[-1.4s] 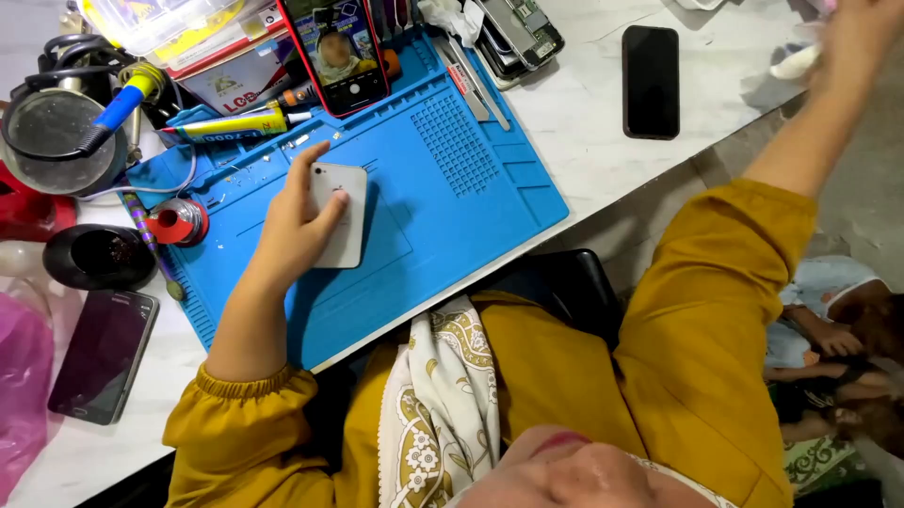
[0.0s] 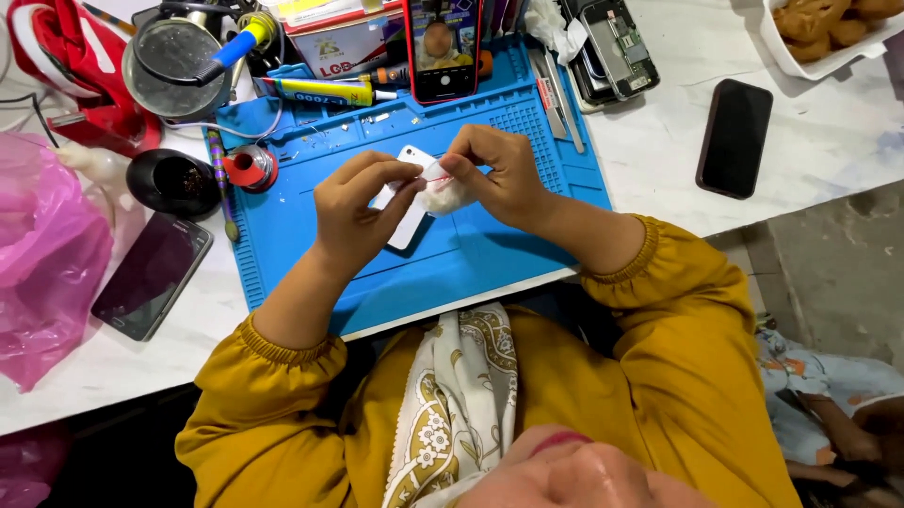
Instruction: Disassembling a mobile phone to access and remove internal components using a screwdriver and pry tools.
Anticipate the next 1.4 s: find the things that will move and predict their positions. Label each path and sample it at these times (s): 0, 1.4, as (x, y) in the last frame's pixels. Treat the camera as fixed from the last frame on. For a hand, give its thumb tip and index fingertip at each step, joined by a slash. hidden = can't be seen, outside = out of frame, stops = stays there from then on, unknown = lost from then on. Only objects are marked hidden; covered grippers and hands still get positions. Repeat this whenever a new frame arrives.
left hand: (423, 176)/(420, 172) (440, 197)/(436, 216)

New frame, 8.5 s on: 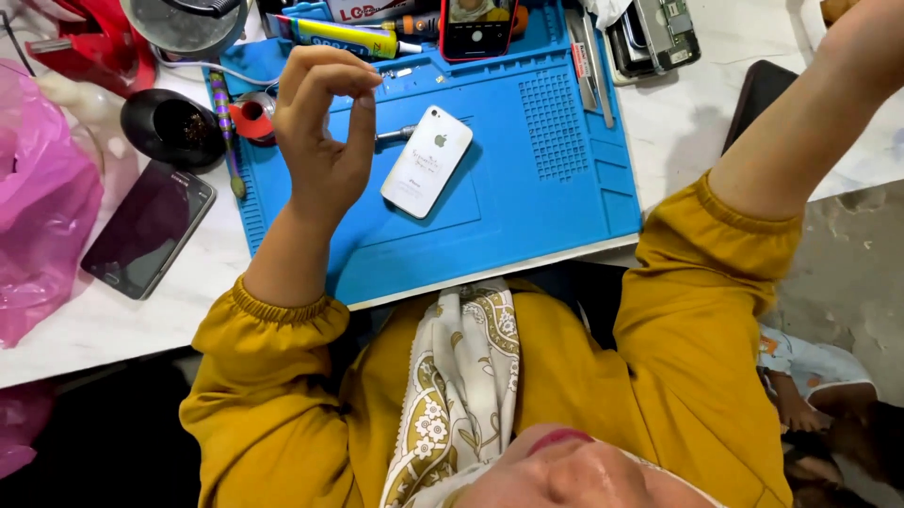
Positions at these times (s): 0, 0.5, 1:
left hand: (362, 82)/(374, 84) (313, 47)/(324, 48) (305, 61)/(316, 66)

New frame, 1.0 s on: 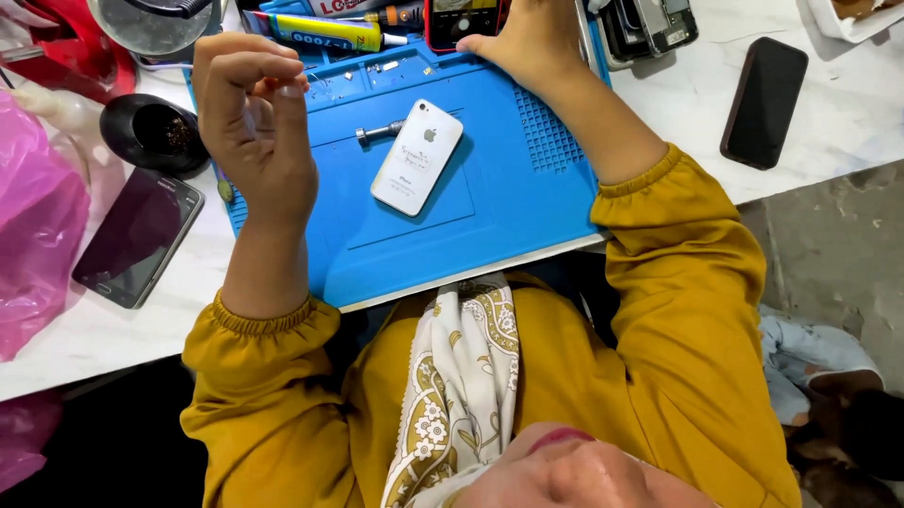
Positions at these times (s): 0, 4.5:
white iPhone: (417, 157) (361, 90)
left hand: (283, 70)/(295, 75) (337, 58)/(322, 27)
right hand: (460, 43)/outside outside

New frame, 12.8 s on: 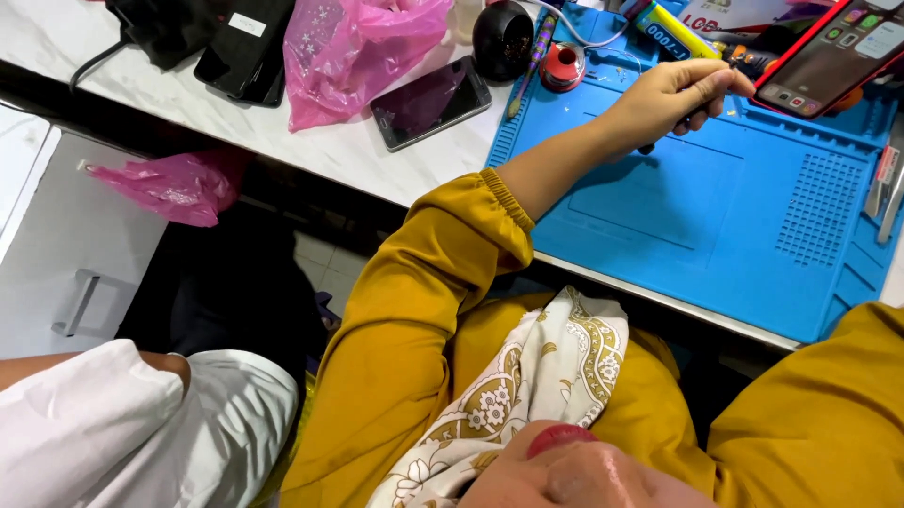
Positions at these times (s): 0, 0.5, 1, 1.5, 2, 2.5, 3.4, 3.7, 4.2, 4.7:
black precision screwdriver: (664, 130) (686, 104) (688, 105) (710, 139) (745, 103) (741, 104) (714, 107) (716, 104) stops
small dark metal ring: hidden hidden hidden hidden (737, 49) hidden hidden hidden (710, 37) (713, 38)
left hand: (727, 78)/(751, 94) (719, 61)/(752, 38) (720, 84)/(731, 56) (726, 117)/(729, 95) (717, 74)/(726, 37) (708, 70)/(716, 52) (711, 64)/(718, 49) (692, 37)/(700, 10) (698, 52)/(715, 22) (705, 53)/(716, 28)

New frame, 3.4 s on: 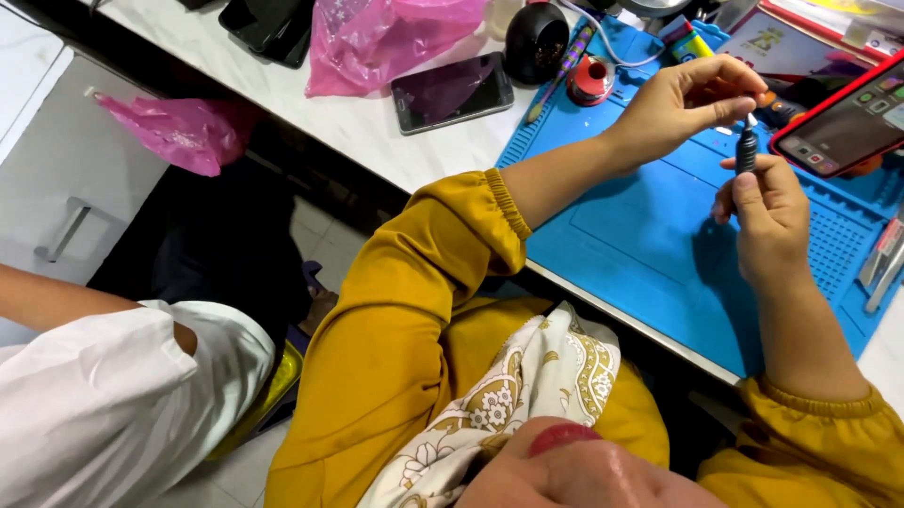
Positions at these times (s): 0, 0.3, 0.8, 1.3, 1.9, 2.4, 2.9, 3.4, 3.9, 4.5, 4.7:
black precision screwdriver: (746, 151) (748, 149) (753, 144) (751, 143) (747, 143) (734, 146) (752, 144) (748, 145) (742, 147) (730, 146) (724, 146)
small dark metal ring: hidden hidden (757, 80) (761, 81) (753, 94) (747, 60) (760, 82) (749, 73) (755, 96) hidden hidden
left hand: (753, 108)/(763, 94) (740, 76)/(754, 51) (742, 92)/(766, 66) (749, 96)/(765, 72) (748, 108)/(760, 86) (743, 75)/(752, 52) (751, 96)/(765, 75) (745, 89)/(757, 66) (750, 113)/(772, 88) (741, 77)/(747, 70) (746, 92)/(751, 79)
right hand: (743, 171)/(728, 165) (744, 169)/(729, 165) (750, 165)/(736, 158) (748, 164)/(734, 158) (742, 164)/(727, 158) (728, 169)/(717, 163) (738, 167)/(733, 154) (739, 166)/(730, 153) (739, 165)/(719, 157) (726, 170)/(719, 161) (723, 170)/(716, 163)

